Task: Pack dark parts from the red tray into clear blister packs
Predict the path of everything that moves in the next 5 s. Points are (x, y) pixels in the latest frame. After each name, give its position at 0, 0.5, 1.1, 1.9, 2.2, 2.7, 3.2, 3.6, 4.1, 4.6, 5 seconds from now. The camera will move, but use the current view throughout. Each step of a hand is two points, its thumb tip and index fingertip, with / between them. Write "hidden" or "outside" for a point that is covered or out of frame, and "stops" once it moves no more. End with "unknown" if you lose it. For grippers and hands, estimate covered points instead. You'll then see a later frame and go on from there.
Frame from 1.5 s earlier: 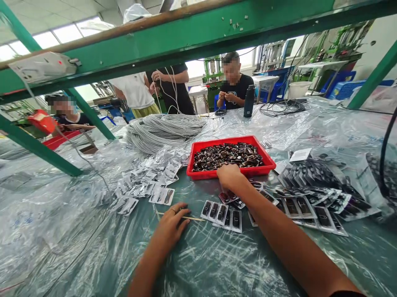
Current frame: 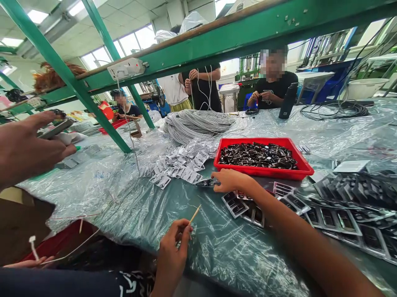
thin wooden stick: (191, 219) (194, 190) (183, 210) (212, 166) (208, 174) (201, 187) (190, 181) (188, 186) (192, 184) (194, 190) (205, 176)
blister pack with white backing: (207, 182) (204, 187) (201, 188) (207, 185) (199, 198) (201, 203) (196, 207) (197, 203) (193, 210) (195, 208) (197, 203)
left hand: (190, 226)/(190, 227) (196, 196)/(194, 195) (186, 202)/(184, 201) (202, 193)/(199, 184) (197, 206)/(192, 196) (199, 214)/(193, 202) (200, 213)/(193, 204) (198, 212)/(193, 207) (200, 213)/(193, 208) (198, 212)/(192, 209) (198, 210)/(192, 200)
right hand: (217, 187)/(214, 181) (207, 185)/(211, 180) (215, 197)/(210, 188) (206, 167)/(207, 174) (217, 167)/(200, 154) (194, 179)/(192, 191) (180, 177)/(190, 191) (174, 188)/(185, 203) (178, 187)/(189, 200) (176, 196)/(189, 210) (193, 174)/(201, 187)

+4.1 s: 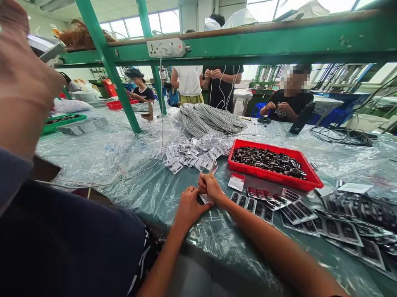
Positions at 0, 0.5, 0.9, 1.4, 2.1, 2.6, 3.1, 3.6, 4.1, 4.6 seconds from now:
thin wooden stick: (210, 172) (212, 178) (223, 168) (211, 172) (229, 164) (226, 164) (213, 169) (221, 183) (213, 183) (213, 183)
blister pack with white backing: (205, 197) (207, 196) (207, 193) (204, 194) (211, 191) (209, 192) (208, 193) (197, 178) (245, 139) (249, 149)
left hand: (209, 202)/(203, 196) (206, 200)/(202, 197) (208, 199)/(202, 188) (209, 197)/(202, 192) (212, 195)/(209, 185) (212, 196)/(208, 186) (212, 196)/(209, 190) (194, 173)/(192, 172) (247, 138)/(247, 136) (247, 146)/(248, 146)
right hand: (199, 172)/(206, 186) (196, 180)/(206, 195) (212, 163)/(217, 177) (200, 172)/(206, 185) (217, 161)/(219, 175) (213, 164)/(216, 176) (203, 172)/(211, 182) (215, 173)/(215, 174) (247, 139)/(242, 143) (262, 148)/(255, 144)

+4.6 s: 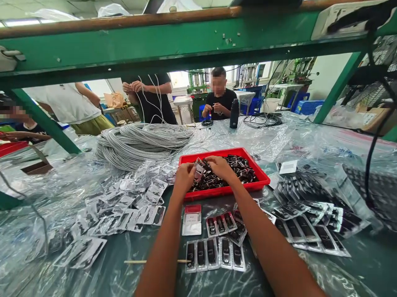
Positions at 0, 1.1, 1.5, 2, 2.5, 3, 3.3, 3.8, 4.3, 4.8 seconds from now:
thin wooden stick: (156, 262) (156, 262) (156, 262) (156, 262) (149, 259) (197, 167) (194, 160) (177, 159) (169, 194) (174, 195)
blister pack with white backing: (198, 170) (191, 165) (191, 164) (182, 168) (188, 171) (179, 165) (155, 166) hidden hidden hidden
blister pack with red and white backing: (192, 220) (192, 220) (192, 220) (192, 220) (192, 220) (192, 220) (192, 220) (195, 220) (178, 229) (170, 239)
left hand: (195, 168)/(197, 166) (193, 162)/(192, 166) (194, 165)/(193, 167) (168, 172)/(171, 171) (127, 248)/(131, 242) (190, 166)/(189, 161) (160, 169)/(154, 160) (200, 218)/(184, 195) (179, 239)/(175, 223) (183, 240)/(170, 226)
right hand: (211, 163)/(203, 161) (193, 170)/(190, 167) (194, 168)/(193, 168) (190, 177)/(184, 180) (168, 251)/(163, 249) (213, 168)/(214, 177) (210, 164)/(210, 172) (186, 162)/(188, 170) (153, 194)/(157, 217) (154, 207)/(159, 225)

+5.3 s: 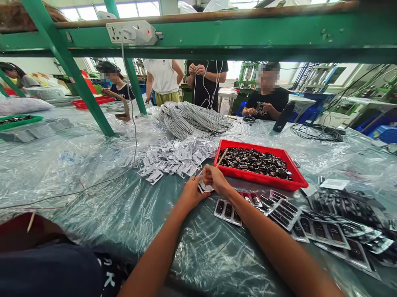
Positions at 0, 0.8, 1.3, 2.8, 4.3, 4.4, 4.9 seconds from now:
thin wooden stick: (221, 159) (221, 159) (213, 162) (215, 178) stops
blister pack with red and white backing: (206, 186) (207, 188) (206, 189) (228, 152) (228, 143) (229, 145) (226, 143)
left hand: (208, 194)/(205, 183) (207, 196)/(204, 186) (206, 197)/(204, 186) (229, 148)/(229, 148) (227, 148)/(226, 143) (228, 146)/(226, 142) (220, 143)/(218, 143)
right hand: (203, 165)/(206, 176) (205, 165)/(210, 177) (202, 170)/(207, 180) (229, 146)/(228, 149) (225, 147)/(224, 147) (226, 146)/(224, 147) (226, 148)/(223, 144)

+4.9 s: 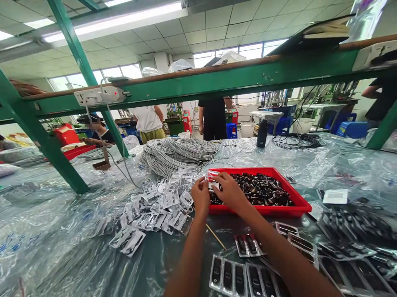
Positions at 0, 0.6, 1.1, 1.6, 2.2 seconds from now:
blister pack with red and white backing: (213, 181) (211, 177) (215, 178) (170, 177) hidden
left hand: (209, 179)/(206, 177) (215, 181)/(212, 171) (214, 179)/(212, 175) (169, 179)/(167, 170) (170, 246)/(169, 251)
right hand: (216, 183)/(212, 179) (214, 184)/(212, 181) (233, 172)/(231, 172) (236, 169)/(232, 163) (227, 174)/(220, 167)

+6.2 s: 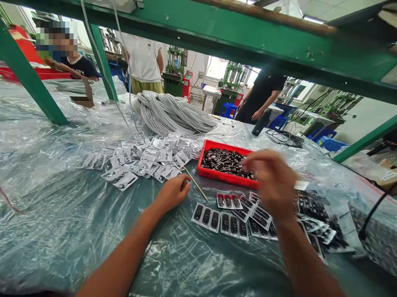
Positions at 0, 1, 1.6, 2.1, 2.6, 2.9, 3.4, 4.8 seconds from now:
thin wooden stick: (195, 183) (246, 154) (201, 162) (195, 170) (205, 166) (201, 168) (211, 166) (211, 184)
red-topped blister pack: (229, 201) (194, 192) (185, 195) (182, 196) (187, 194) (186, 196) (191, 195) (224, 150)
left hand: (189, 184)/(191, 183) (190, 184)/(188, 187) (189, 205)/(185, 193) (187, 201)/(183, 197) (189, 202)/(189, 191) (189, 202)/(187, 194) (192, 201)/(190, 190) (225, 151)/(223, 150)
right hand: (222, 174)/(217, 171) (230, 170)/(228, 176) (186, 166)/(190, 179) (182, 180)/(188, 190) (188, 169)/(192, 181) (185, 176)/(191, 186) (194, 168)/(200, 178) (224, 150)/(222, 151)

